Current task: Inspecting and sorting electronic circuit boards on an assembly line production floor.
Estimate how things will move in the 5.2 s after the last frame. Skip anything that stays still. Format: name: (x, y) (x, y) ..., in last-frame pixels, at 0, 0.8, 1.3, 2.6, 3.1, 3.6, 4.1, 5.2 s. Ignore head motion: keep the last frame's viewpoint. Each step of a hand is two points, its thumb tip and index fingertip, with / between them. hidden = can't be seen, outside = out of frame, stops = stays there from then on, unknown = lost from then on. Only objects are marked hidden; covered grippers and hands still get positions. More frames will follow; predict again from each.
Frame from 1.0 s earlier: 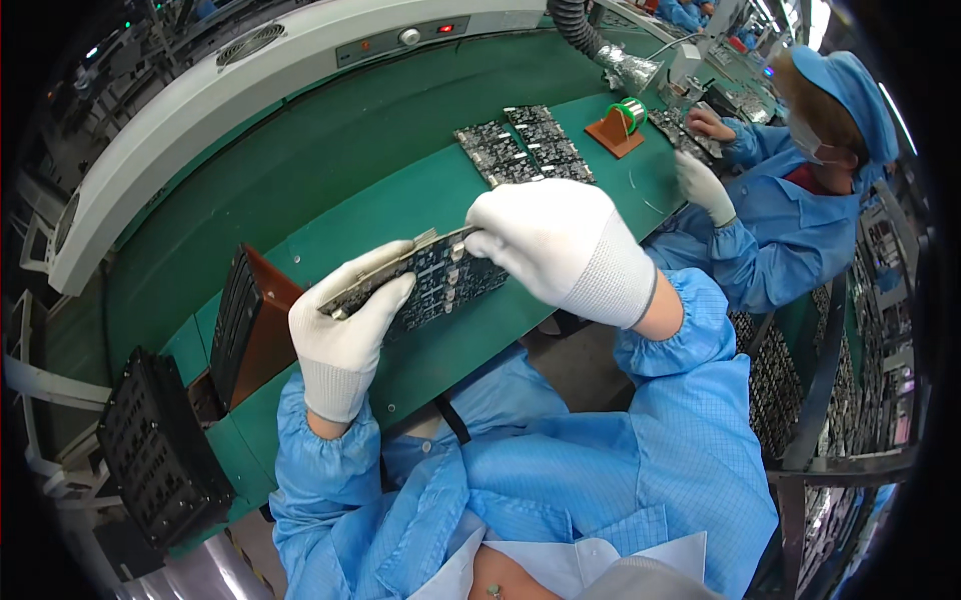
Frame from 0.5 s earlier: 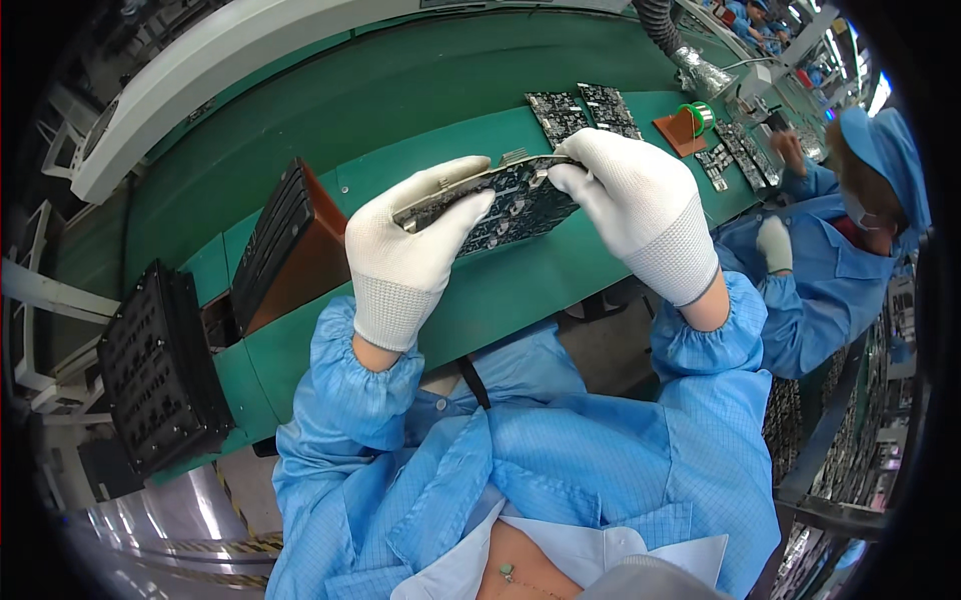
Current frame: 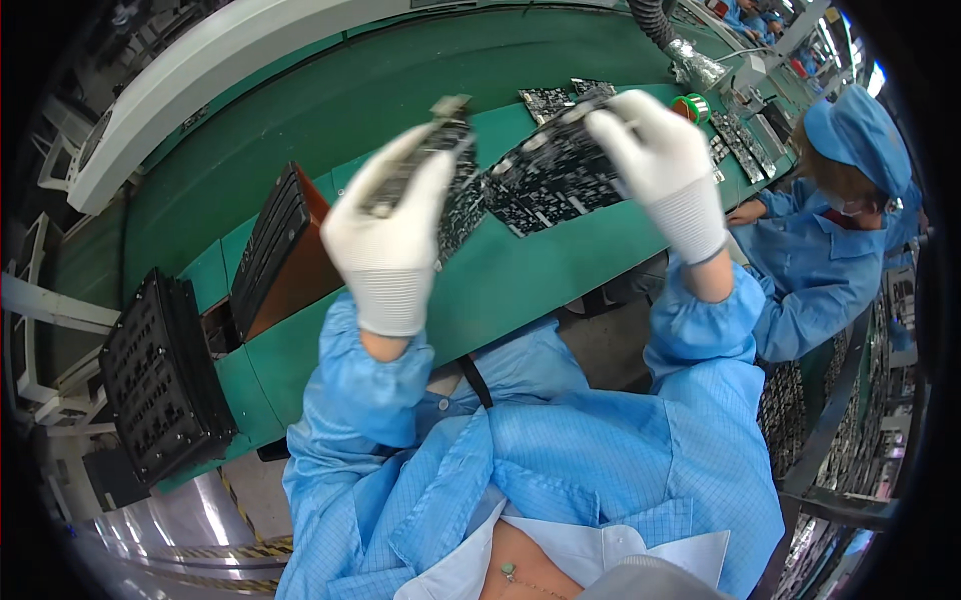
black circuit board panel: (559, 169) (490, 89) (475, 103) (467, 109) (408, 79) (378, 61) stops
black circuit board panel: (443, 183) (472, 225) (427, 197) (435, 197) (437, 194) (433, 192) (420, 180) (379, 147)
left hand: (448, 163)/(427, 130) (423, 175)/(427, 166) (369, 163)/(368, 150) (377, 182)/(364, 169) (383, 182)/(371, 170) (380, 183)/(369, 169) (372, 170)/(355, 167) (361, 171)/(354, 174)
right hand: (603, 123)/(615, 119) (548, 90)/(544, 93) (507, 117)/(500, 112) (490, 118)/(493, 133) (469, 81)/(462, 87) (474, 176)/(489, 177) (479, 166)/(466, 166) (448, 132)/(441, 139)

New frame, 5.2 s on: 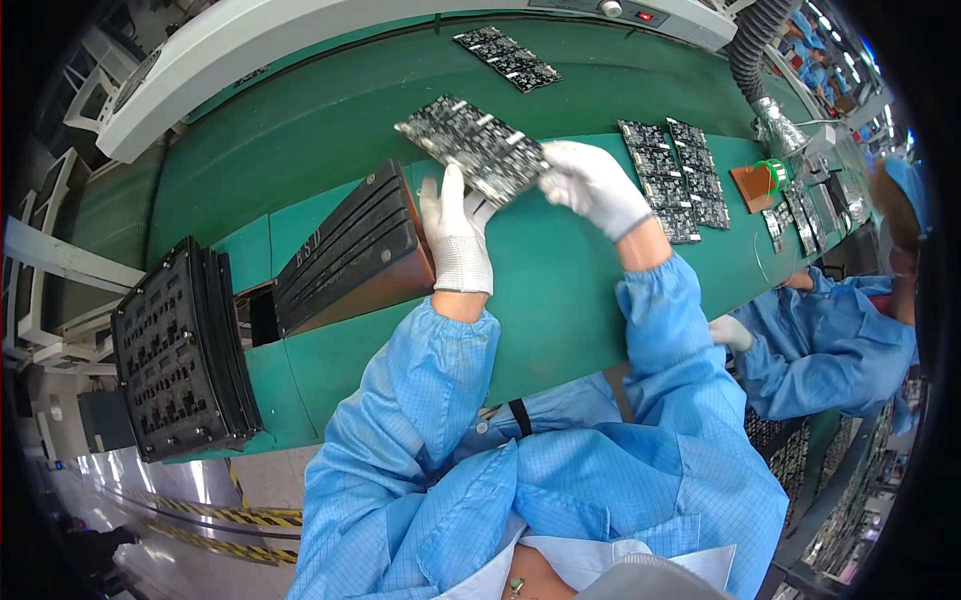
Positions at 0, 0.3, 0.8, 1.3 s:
black circuit board panel: (508, 58) (508, 58) (534, 56) (562, 64)
black circuit board panel: (473, 148) (407, 108) (419, 102) (419, 102)
left hand: (451, 172)/(434, 169) (470, 175)/(454, 170) (473, 184)/(468, 172) (465, 183)/(459, 172)
right hand: (549, 150)/(539, 155) (460, 91)/(453, 115) (530, 90)/(571, 60) (519, 100)/(568, 86)

